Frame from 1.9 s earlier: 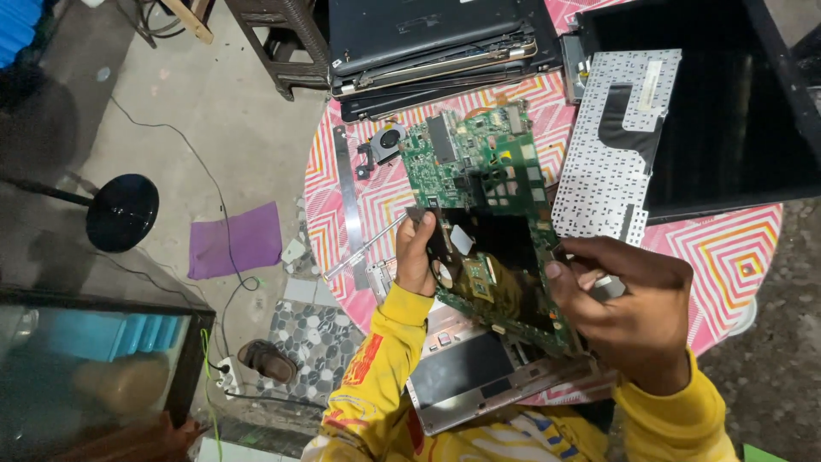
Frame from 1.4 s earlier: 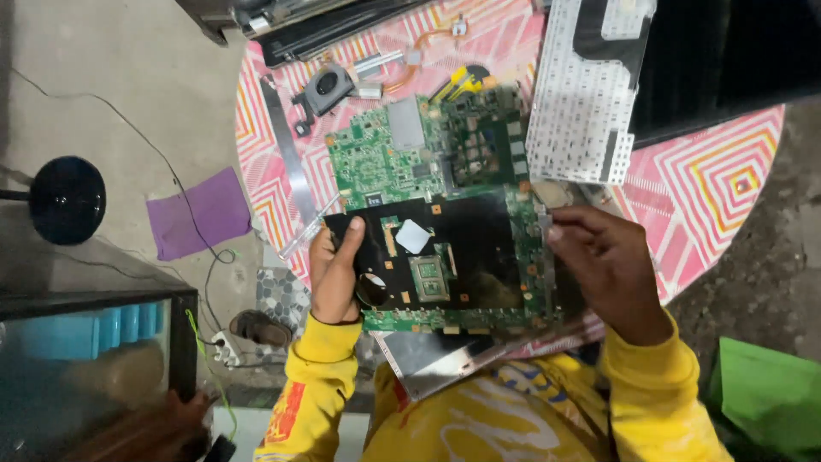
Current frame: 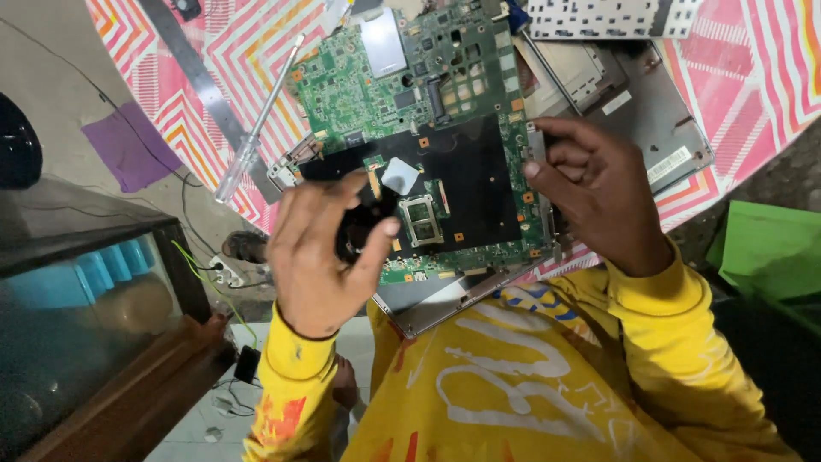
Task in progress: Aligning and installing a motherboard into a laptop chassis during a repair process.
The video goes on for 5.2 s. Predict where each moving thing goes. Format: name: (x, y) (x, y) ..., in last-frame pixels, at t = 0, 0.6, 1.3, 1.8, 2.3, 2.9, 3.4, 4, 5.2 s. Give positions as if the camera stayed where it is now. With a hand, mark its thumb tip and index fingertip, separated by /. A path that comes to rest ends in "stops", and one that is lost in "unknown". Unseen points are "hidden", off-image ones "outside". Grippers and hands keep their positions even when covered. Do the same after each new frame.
green laptop motherboard: (423, 151) (444, 186) (399, 217) (404, 247) (444, 217) (472, 194) (467, 180) (496, 150) (501, 149)
metal port bracket: (540, 184) (566, 187) (533, 209) (600, 256) (638, 221) (664, 196) (647, 181) (656, 85) (657, 62)
left hand: (388, 218)/(364, 175) (518, 191)/(523, 116) (479, 208)/(385, 98) (484, 271)/(322, 187) (479, 254)/(393, 163) (447, 307)/(403, 191) (414, 274)/(387, 184) (439, 175)/(405, 113) (458, 132)/(407, 93)
right hand: (529, 168)/(532, 125) (550, 177)/(561, 146) (523, 216)/(515, 166) (602, 310)/(678, 242) (661, 241)/(690, 180) (684, 167)/(750, 114) (691, 148)/(756, 87) outside outside

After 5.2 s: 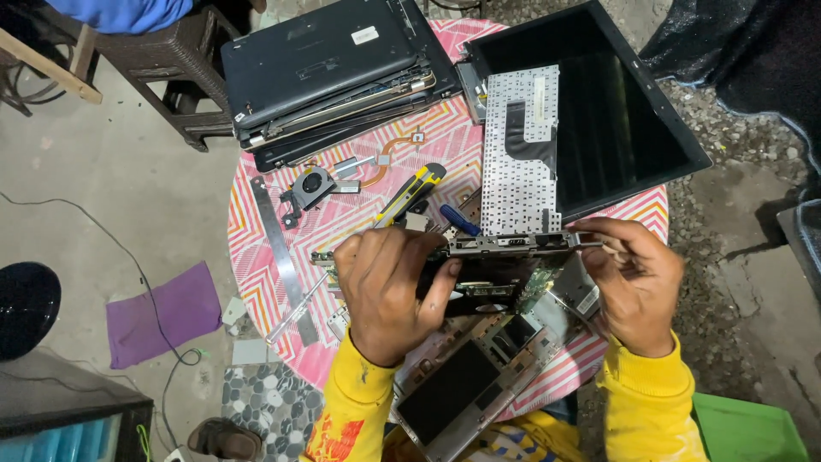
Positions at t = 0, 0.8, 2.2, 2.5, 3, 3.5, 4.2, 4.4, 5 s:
left hand: (454, 254)/(437, 245) (465, 256)/(443, 242) (434, 265)/(435, 240) (439, 267)/(434, 243) (440, 270)/(432, 236) (445, 272)/(436, 240) (442, 265)/(439, 241) (440, 262)/(441, 239) (447, 258)/(445, 239)
right hand: (590, 243)/(582, 226) (580, 246)/(579, 210) (570, 238)/(569, 216) (571, 240)/(574, 219) (572, 240)/(577, 219) (576, 238)/(579, 217) (576, 243)/(573, 221) (584, 240)/(574, 221) (587, 244)/(572, 228)

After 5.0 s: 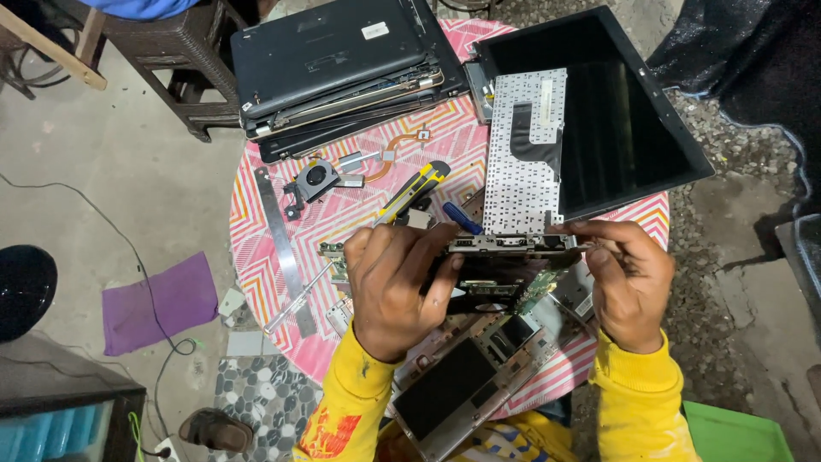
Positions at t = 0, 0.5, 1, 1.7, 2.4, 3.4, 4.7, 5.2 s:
green laptop motherboard: (472, 273) (467, 270) (465, 269) (486, 274) (510, 254) (497, 257) (480, 271) (474, 276)
metal port bracket: (513, 243) (511, 241) (512, 239) (525, 266) (540, 251) (533, 251) (521, 256) (517, 261)
left hand: (454, 252)/(453, 232) (447, 251)/(451, 231) (445, 250)/(452, 230) (466, 272)/(467, 250) (475, 261)/(461, 244) (470, 259)/(459, 236) (469, 259)/(458, 243) (464, 267)/(453, 251)
right hand: (592, 244)/(578, 228) (589, 246)/(580, 228) (605, 236)/(578, 224) (588, 283)/(572, 252) (610, 261)/(587, 237) (598, 259)/(580, 236) (579, 265)/(576, 245) (580, 268)/(576, 251)

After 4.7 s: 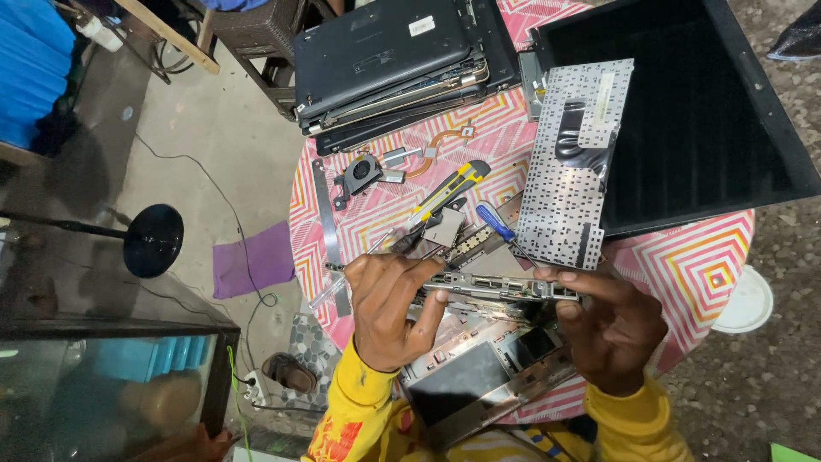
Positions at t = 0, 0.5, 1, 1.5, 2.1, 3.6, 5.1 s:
green laptop motherboard: (457, 295) (454, 299) (449, 314) (449, 318) (451, 312) (454, 303) (457, 291)
metal port bracket: (500, 286) (498, 289) (495, 304) (497, 308) (495, 300) (502, 289) (495, 227)
left hand: (441, 286)/(439, 267) (436, 292)/(433, 274) (432, 310)/(429, 290) (415, 317)/(428, 292) (396, 313)/(400, 281) (414, 305)/(397, 277) (424, 247)/(402, 240)
right hand: (564, 301)/(566, 279) (568, 303)/(570, 283) (567, 321)/(576, 299) (574, 327)/(585, 303) (591, 308)/(609, 293) (609, 306)/(622, 297) (546, 240)/(564, 212)

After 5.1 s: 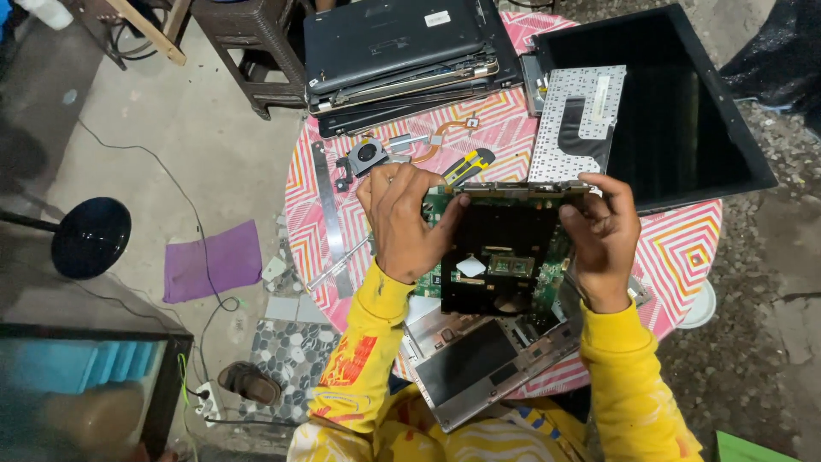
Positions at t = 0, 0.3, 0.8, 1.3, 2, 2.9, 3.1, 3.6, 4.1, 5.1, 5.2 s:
green laptop motherboard: (485, 252) (483, 246) (467, 286) (447, 298) (449, 315) (438, 301) (449, 306) (468, 352) (479, 350) (476, 281) (460, 290)
metal port bracket: (526, 189) (505, 176) (486, 189) (461, 209) (459, 225) (449, 215) (463, 215) (489, 284) (512, 327) (515, 332) (488, 358)
left hand: (465, 200)/(441, 195) (462, 184)/(438, 181) (446, 190)/(421, 197) (423, 217)/(410, 224) (420, 234)/(436, 232) (407, 230)/(419, 220) (413, 233)/(427, 228) (439, 290)/(450, 281) (454, 333)/(462, 314) (442, 281)/(454, 275) (422, 304)/(438, 297)
right hand: (566, 207)/(582, 181) (542, 198)/(550, 203) (524, 203)/(519, 202) (494, 219)/(486, 219) (493, 225)/(493, 223) (486, 197)/(477, 196) (497, 216)/(486, 210) (544, 300)/(532, 289) (559, 344)/(533, 330) (551, 356)/(556, 340) (527, 372)/(531, 364)

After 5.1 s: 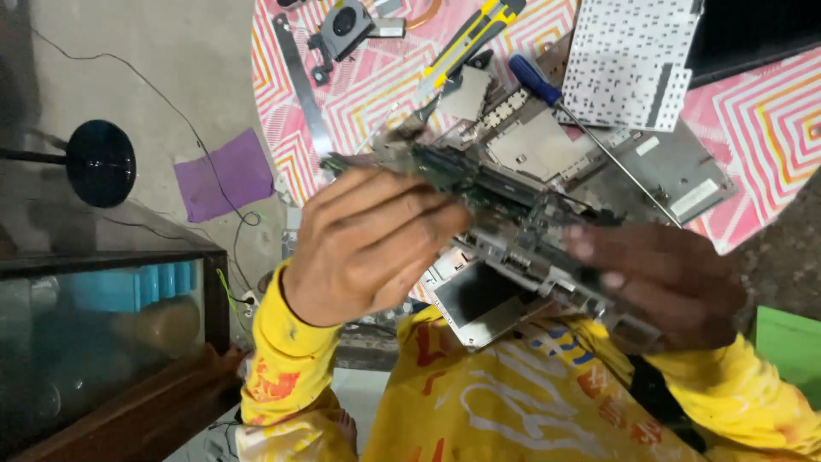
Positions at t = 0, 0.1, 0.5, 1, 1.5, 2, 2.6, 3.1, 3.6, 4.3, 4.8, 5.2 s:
green laptop motherboard: (500, 212) (477, 226) (442, 250) (444, 254) (474, 199) (454, 204) (429, 211) (454, 176) (491, 152) (562, 55) (569, 46) (571, 45)
metal port bracket: (558, 285) (519, 321) (431, 346) (448, 347) (534, 285) (447, 298) (424, 302) (497, 244) (478, 178) (299, 170) (327, 182) (354, 190)
left hand: (444, 230)/(464, 212) (418, 264)/(443, 244) (365, 304)/(386, 287) (372, 302)/(396, 281) (439, 239)/(459, 210) (383, 239)/(398, 227) (373, 263)/(378, 240) (428, 213)/(423, 181) (375, 184)/(384, 140) (245, 166)/(270, 181) (292, 144)/(289, 157) (313, 149)/(324, 169)
right hand: (608, 304)/(615, 280) (572, 326)/(578, 317) (489, 367)/(483, 356) (499, 368)/(495, 371) (584, 341)/(610, 302) (507, 334)/(497, 325) (480, 331)/(467, 323) (558, 311)/(551, 257) (612, 233)/(606, 198) (732, 65)/(738, 75) (749, 54)/outside (745, 53)/(783, 8)

